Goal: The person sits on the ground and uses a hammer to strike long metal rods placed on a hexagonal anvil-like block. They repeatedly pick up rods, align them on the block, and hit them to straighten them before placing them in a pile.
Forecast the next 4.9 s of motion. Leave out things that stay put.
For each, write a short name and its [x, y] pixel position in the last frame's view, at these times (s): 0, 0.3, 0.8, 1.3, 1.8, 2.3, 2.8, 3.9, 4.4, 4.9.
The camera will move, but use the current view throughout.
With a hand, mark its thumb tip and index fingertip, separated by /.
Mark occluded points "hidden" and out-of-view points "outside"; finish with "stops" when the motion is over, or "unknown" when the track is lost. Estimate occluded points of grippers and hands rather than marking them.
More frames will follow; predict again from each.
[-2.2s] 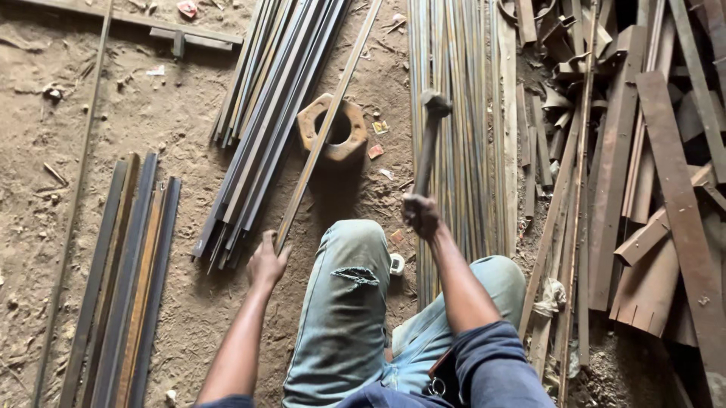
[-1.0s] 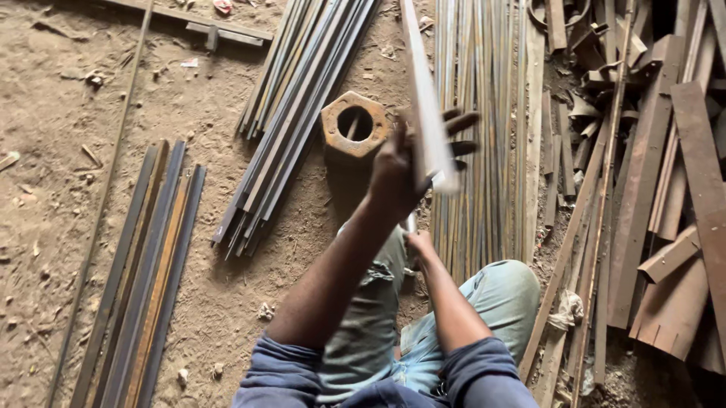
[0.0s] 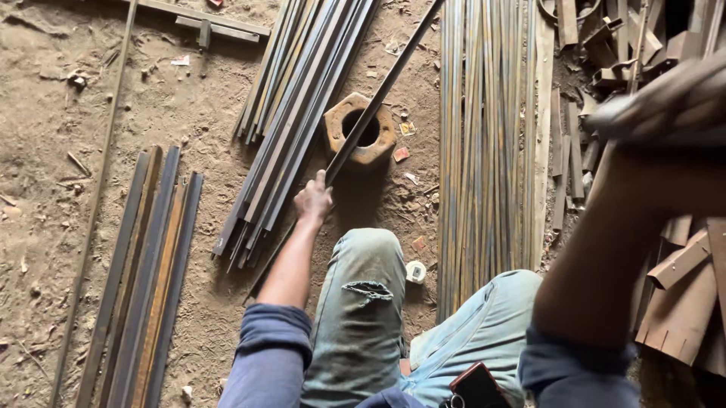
long steel angle bar: [349, 143] [322, 162] [294, 196] [281, 213] [343, 112] [329, 101] [416, 87] [336, 114] [352, 106] [372, 107]
hammer: [669, 119] [554, 32] [496, 16] [366, 132] [366, 177] [378, 173] hidden [400, 189] hidden hidden
left hand: [329, 189]/[320, 173] [294, 220]/[286, 201] [250, 271]/[245, 253] [237, 300]/[233, 282] [290, 227]/[285, 193] [279, 223]/[275, 218] [412, 165]/[446, 126] [295, 236]/[290, 219] [325, 214]/[322, 222] [355, 196]/[348, 204]
right hand: [705, 99]/[651, 74] [444, 91]/[441, 99] outside/[468, 10] [379, 174]/[383, 178] [375, 208]/[384, 213] [389, 189]/[399, 210] [384, 192]/[391, 183] [405, 204]/[411, 195] unknown

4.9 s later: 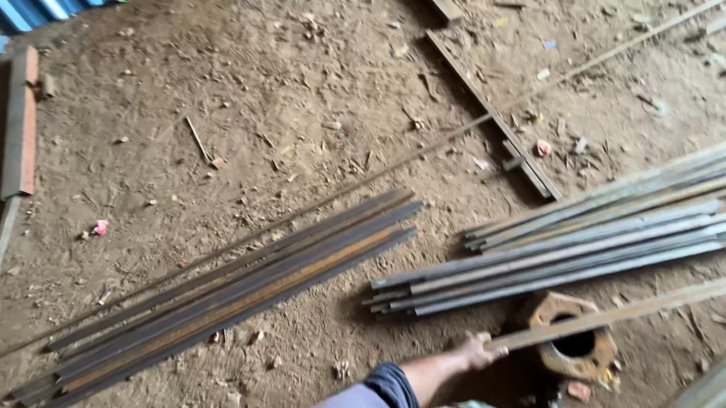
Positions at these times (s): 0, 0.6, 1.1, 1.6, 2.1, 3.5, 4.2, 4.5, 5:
long steel angle bar: [601, 318] [608, 290] [597, 280] [574, 292] [560, 294] [581, 304] [571, 276] [586, 279] [686, 346]
hammer: hidden [541, 403] outside outside [604, 392] hidden [519, 389] [503, 377] [507, 375]
left hand: [512, 353]/[493, 349] [496, 323]/[475, 324] [500, 318]/[480, 321] [500, 313]/[478, 317] [496, 317]/[474, 320] [498, 344]/[470, 331] [466, 303]/[462, 289] [492, 296]/[488, 306] [634, 376]/[664, 379]
right hand: [533, 394]/[539, 387] outside outside outside outside unknown

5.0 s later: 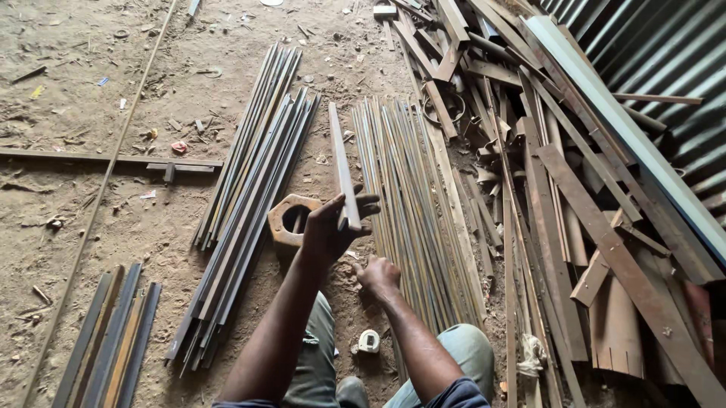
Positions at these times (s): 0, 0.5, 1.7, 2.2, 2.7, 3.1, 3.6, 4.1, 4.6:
left hand: [347, 204]/[362, 186] [341, 206]/[365, 183] [332, 215]/[357, 194] [342, 223]/[365, 201] [340, 222]/[365, 203] [343, 220]/[372, 207] [343, 228]/[367, 203] [345, 226]/[371, 205] [340, 225]/[368, 209]
right hand: [353, 265]/[372, 267] [353, 264]/[372, 264] [367, 260]/[364, 244] [351, 258]/[363, 257] [350, 255]/[361, 256] [349, 248]/[361, 249] [358, 243]/[367, 253] stops

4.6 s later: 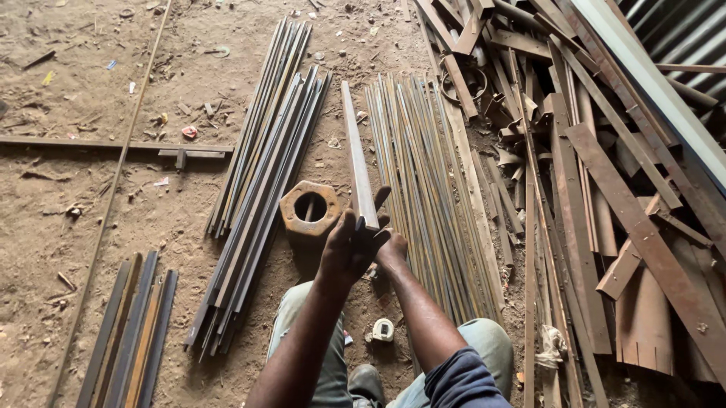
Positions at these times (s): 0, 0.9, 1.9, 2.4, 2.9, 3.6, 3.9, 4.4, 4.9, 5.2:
long steel angle bar: [357, 153] [351, 170] [355, 133] [323, 177] [318, 185] [314, 209] [280, 302] [258, 318] [280, 281] [283, 274]
hammer: hidden hidden hidden [386, 256] [387, 251] [410, 261] [409, 287] [403, 185] [378, 265] [380, 280]
left hand: [343, 213]/[372, 195] [355, 224]/[381, 210] [365, 179]/[384, 181] [316, 265]/[315, 245] [295, 313]/[277, 305] [301, 257]/[297, 270] [268, 330]/[264, 354] [235, 374]/[230, 391] [270, 348]/[249, 348] [279, 296]/[259, 279]
right hand: [366, 228]/[377, 239] [362, 236]/[367, 230] [376, 218]/[378, 206] [382, 242]/[392, 230] [385, 243]/[396, 224] [415, 256]/[421, 251] [408, 293]/[410, 288] [396, 240]/[410, 218] [373, 285]/[378, 267] [371, 290]/[373, 276]

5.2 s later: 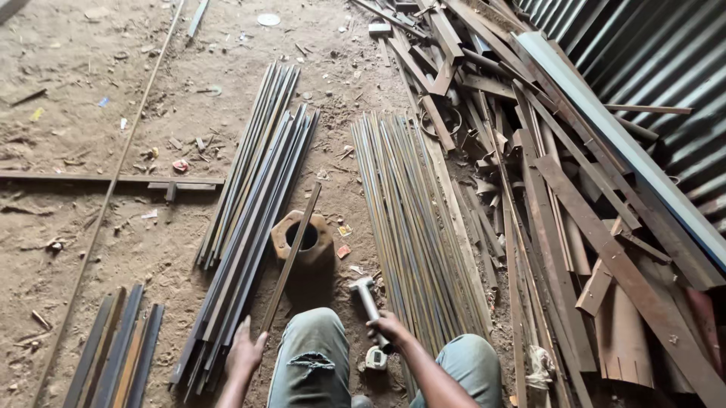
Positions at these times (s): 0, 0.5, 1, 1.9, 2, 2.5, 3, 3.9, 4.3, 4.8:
long steel angle bar: [272, 306] [270, 305] [278, 309] [274, 312] [273, 311] [273, 311] [276, 313] [276, 313] [278, 306] [271, 328]
hammer: [371, 309] [367, 300] [368, 298] [360, 291] [360, 290] [360, 291] [362, 293] [361, 294] [362, 289] [364, 288]
left hand: [268, 328]/[247, 311] [274, 301]/[270, 306] [278, 307]/[278, 312] [270, 308]/[273, 317] [270, 307]/[274, 317] [270, 309]/[273, 316] [272, 310]/[273, 319] [272, 312]/[273, 319] [274, 305]/[277, 316] [255, 379]/[249, 361]
right hand: [362, 320]/[363, 306] [366, 298]/[382, 293] [362, 295]/[376, 290] [363, 265]/[365, 267] [362, 264]/[365, 265] [361, 265]/[364, 262] [362, 264]/[365, 262] [362, 265]/[365, 262] [362, 259]/[365, 257] [367, 262]/[369, 260]

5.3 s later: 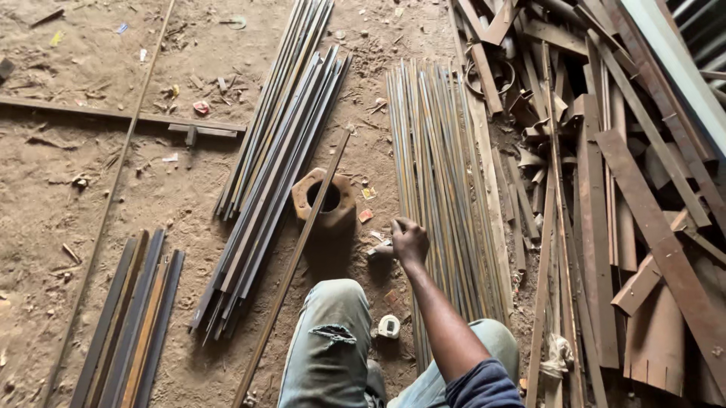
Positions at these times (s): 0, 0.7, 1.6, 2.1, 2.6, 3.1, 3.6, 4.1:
long steel angle bar: [290, 270] [334, 202] [404, 149] [368, 162] [329, 215] [328, 218] [285, 304] [262, 347]
hammer: [387, 245] [392, 244] [399, 247] [403, 248] [405, 257] [412, 265] [406, 260] [508, 117]
left hand: [257, 367]/[244, 362] [314, 274]/[310, 262] [405, 197]/[442, 177] [359, 206]/[384, 213] [299, 326]/[282, 316] [335, 217]/[325, 222] [276, 327]/[271, 355] [252, 370]/[245, 401]
right hand: [394, 221]/[397, 220] [399, 222]/[403, 222] [413, 219]/[401, 210] [401, 242]/[416, 239] [399, 254]/[415, 254] [411, 284]/[423, 273] [408, 272]/[406, 278] [408, 150]/[401, 141]

